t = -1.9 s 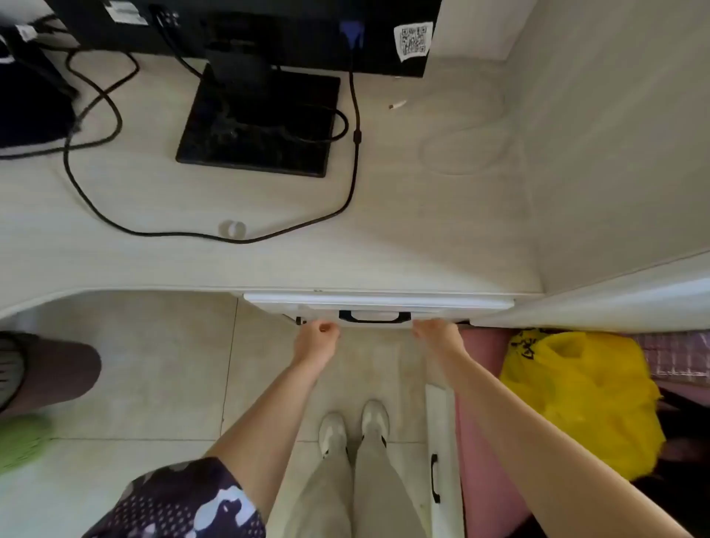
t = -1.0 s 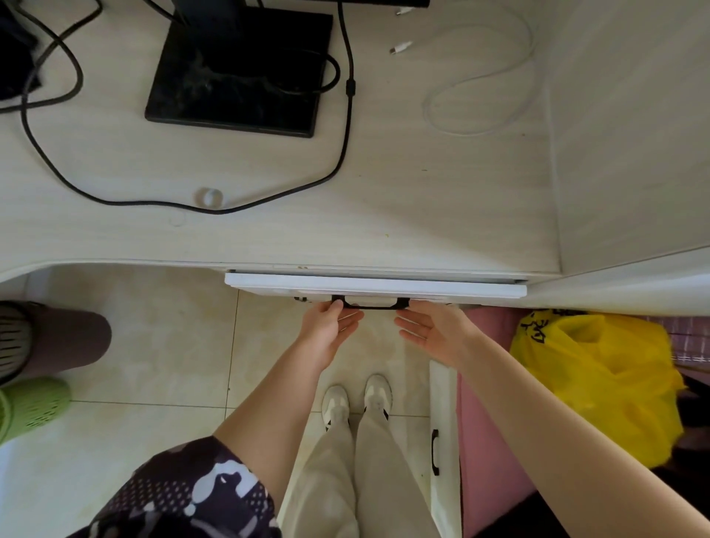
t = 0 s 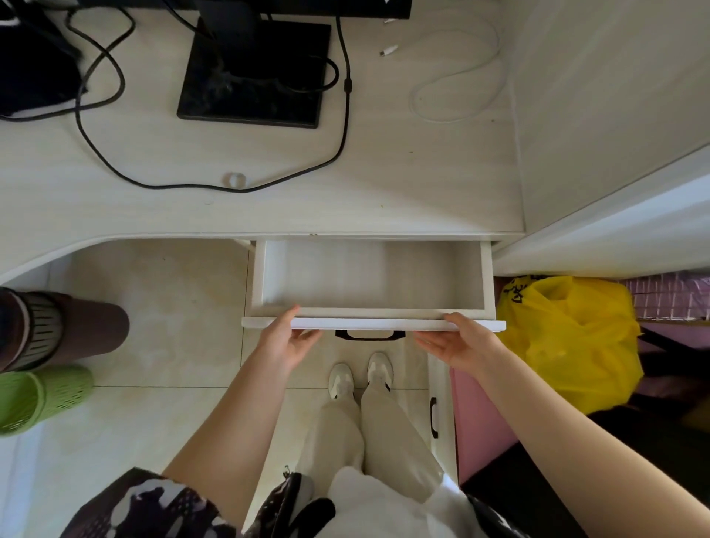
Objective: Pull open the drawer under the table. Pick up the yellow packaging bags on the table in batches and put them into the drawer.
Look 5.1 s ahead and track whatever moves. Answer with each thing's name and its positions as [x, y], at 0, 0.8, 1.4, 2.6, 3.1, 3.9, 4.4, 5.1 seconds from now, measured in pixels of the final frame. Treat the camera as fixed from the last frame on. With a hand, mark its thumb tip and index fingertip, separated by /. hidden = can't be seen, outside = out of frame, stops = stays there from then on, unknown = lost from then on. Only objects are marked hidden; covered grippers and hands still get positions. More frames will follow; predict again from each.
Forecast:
white drawer with black handle: [373, 284] [373, 310] [366, 285] [366, 285] hidden hidden hidden hidden
left hand: [304, 305]/[305, 312] [303, 389]/[301, 390] [267, 410]/[270, 408] outside outside outside outside outside
right hand: [437, 320]/[435, 319] [445, 400]/[439, 401] [379, 426]/[380, 427] outside outside outside outside outside

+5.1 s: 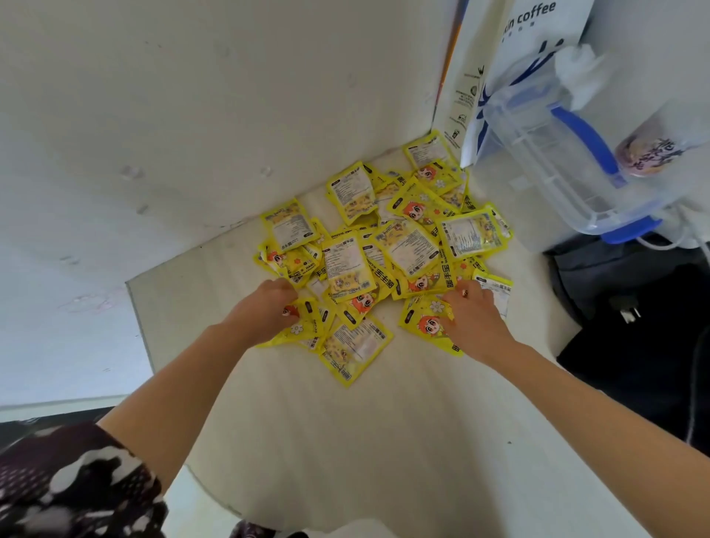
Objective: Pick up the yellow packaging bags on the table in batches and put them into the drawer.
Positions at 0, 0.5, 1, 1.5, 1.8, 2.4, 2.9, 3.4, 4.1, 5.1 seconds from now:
bunch of yellow packets: [291, 321] [289, 333] [279, 362] [293, 384] [338, 362] [351, 356] [360, 383] [358, 446] outside outside
bunch of yellow packets: [435, 323] [432, 332] [433, 337] [426, 357] [432, 357] [507, 335] [509, 349] [477, 472] outside outside
left hand: [297, 315]/[298, 300] [296, 321]/[293, 311] [281, 356]/[272, 340] [299, 376]/[301, 357] [339, 358]/[338, 346] [348, 348]/[336, 346] [356, 373]/[349, 366] [352, 434]/[349, 419] outside outside
right hand: [441, 318]/[442, 296] [438, 327]/[449, 309] [439, 333]/[445, 311] [428, 356]/[428, 330] [436, 355]/[435, 337] [506, 327]/[510, 326] [503, 337]/[509, 343] [478, 449]/[480, 447] outside outside

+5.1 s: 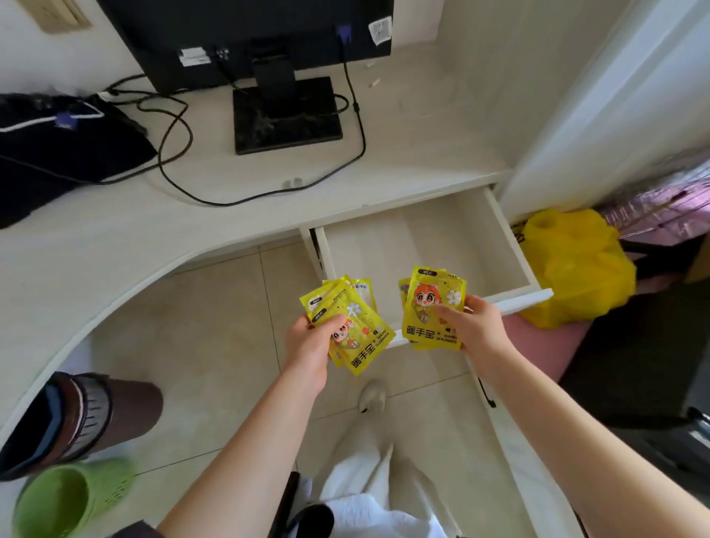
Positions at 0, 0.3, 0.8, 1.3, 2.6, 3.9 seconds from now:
bunch of yellow packets: [348, 325] [361, 279] [381, 278] [385, 290] [349, 322] hidden
bunch of yellow packets: [434, 308] [431, 257] [421, 265] [416, 280] [384, 313] hidden
left hand: [345, 320]/[337, 314] [358, 284]/[346, 279] [375, 286]/[362, 276] [376, 296]/[362, 291] [181, 514]/[180, 497] outside
right hand: [432, 308]/[435, 304] [430, 268]/[433, 265] [426, 276]/[424, 274] [428, 292]/[425, 292] [247, 402]/[240, 392] outside

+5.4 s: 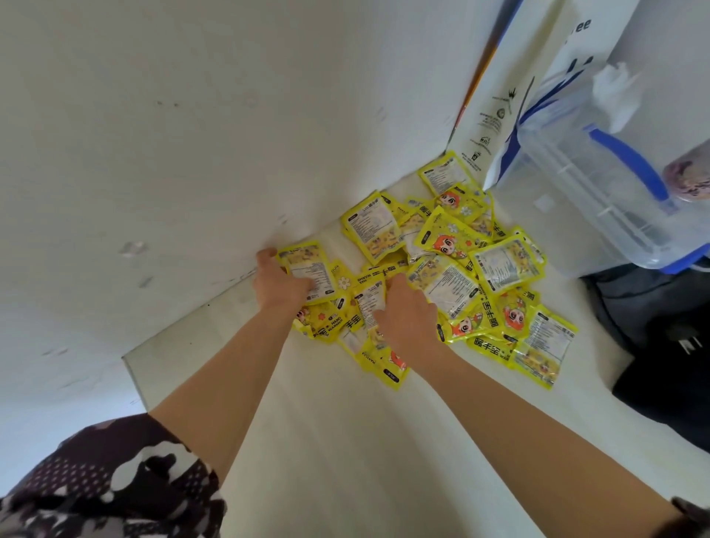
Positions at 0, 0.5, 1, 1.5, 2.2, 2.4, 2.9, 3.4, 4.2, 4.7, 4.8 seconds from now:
bunch of yellow packets: [307, 272] [304, 306] [314, 311] [310, 319] [303, 311] [313, 301] [313, 304] [301, 340] [307, 414] [342, 482] [344, 506]
bunch of yellow packets: [375, 300] [401, 308] [451, 287] [448, 289] [441, 333] [414, 361] [395, 360] [406, 383] [432, 408] [464, 521] outside
left hand: [315, 283]/[276, 252] [296, 322]/[293, 294] [306, 317]/[311, 296] [302, 321]/[316, 295] [292, 316]/[301, 290] [304, 310]/[309, 275] [309, 309]/[305, 272] [309, 345]/[307, 328] [313, 424]/[308, 406] [351, 506]/[350, 479] [353, 535]/[353, 507]
right hand: [380, 308]/[393, 291] [418, 294]/[416, 287] [445, 284]/[463, 258] [444, 288]/[460, 264] [444, 312]/[437, 300] [421, 338]/[407, 334] [405, 339]/[393, 338] [404, 358]/[391, 354] [431, 389]/[435, 398] [477, 512]/[473, 522] outside

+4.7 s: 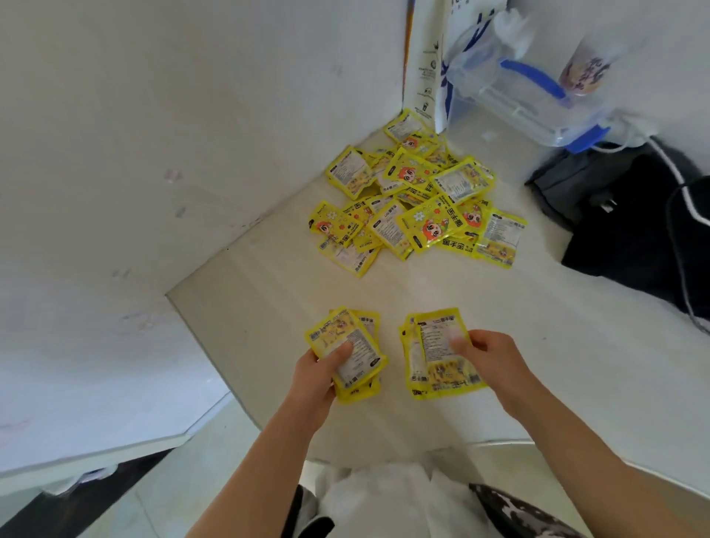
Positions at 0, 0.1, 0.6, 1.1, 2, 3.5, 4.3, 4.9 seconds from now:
bunch of yellow packets: [347, 352] [350, 368] [392, 484] outside outside outside outside outside
bunch of yellow packets: [443, 353] [441, 376] outside outside outside outside outside outside
left hand: [352, 349]/[352, 341] [356, 367]/[356, 355] [400, 493]/[397, 472] outside outside outside outside outside
right hand: [448, 336]/[448, 351] [448, 360]/[446, 374] outside outside outside outside outside outside

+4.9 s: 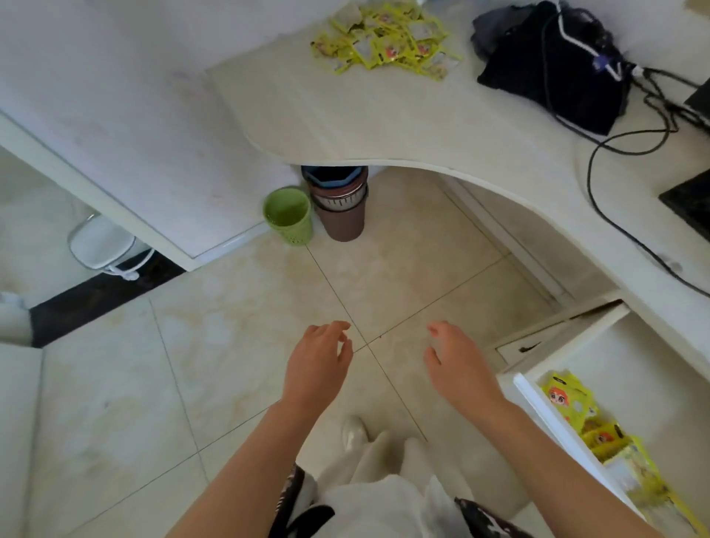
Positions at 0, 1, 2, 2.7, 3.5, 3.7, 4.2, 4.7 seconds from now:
yellow packet: [392, 48] [392, 48] [392, 48] [389, 54] [414, 37] [434, 48] [443, 57] [443, 55]
left hand: [346, 335]/[348, 319] [333, 124]/[333, 121] [321, 48]/[332, 41] [317, 47]/[335, 35] [323, 40]/[318, 40] [331, 50]/[327, 55] [337, 49]/[331, 47] [336, 49]/[331, 45]
right hand: [430, 340]/[430, 321] [399, 114]/[398, 108] [400, 46]/[402, 45] [389, 47]/[387, 30] [405, 23]/[418, 25] [430, 35]/[431, 37] [443, 46]/[441, 45] [439, 46]/[441, 41]

